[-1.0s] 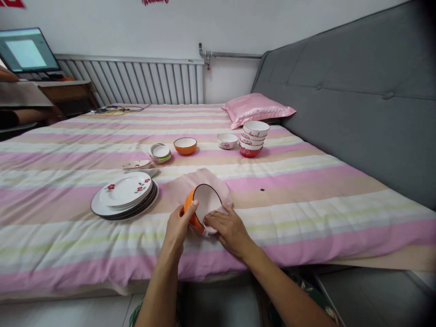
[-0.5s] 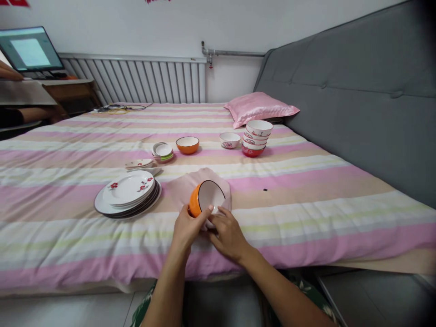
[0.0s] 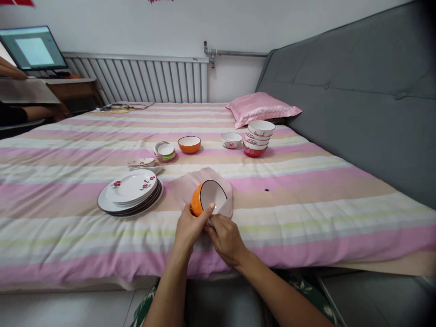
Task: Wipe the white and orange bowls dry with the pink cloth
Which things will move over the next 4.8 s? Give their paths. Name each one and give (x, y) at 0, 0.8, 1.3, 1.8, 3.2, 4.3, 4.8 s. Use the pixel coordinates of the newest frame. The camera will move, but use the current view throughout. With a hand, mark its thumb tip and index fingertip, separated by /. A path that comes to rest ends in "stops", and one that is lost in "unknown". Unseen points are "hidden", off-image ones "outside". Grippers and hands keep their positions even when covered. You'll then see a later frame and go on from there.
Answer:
right hand: (207, 225)/(205, 227) (214, 228)/(206, 223) (219, 226)/(211, 222) (214, 226)/(207, 220) (223, 216)/(228, 227) (234, 205)/(230, 204) (233, 207)/(229, 203)

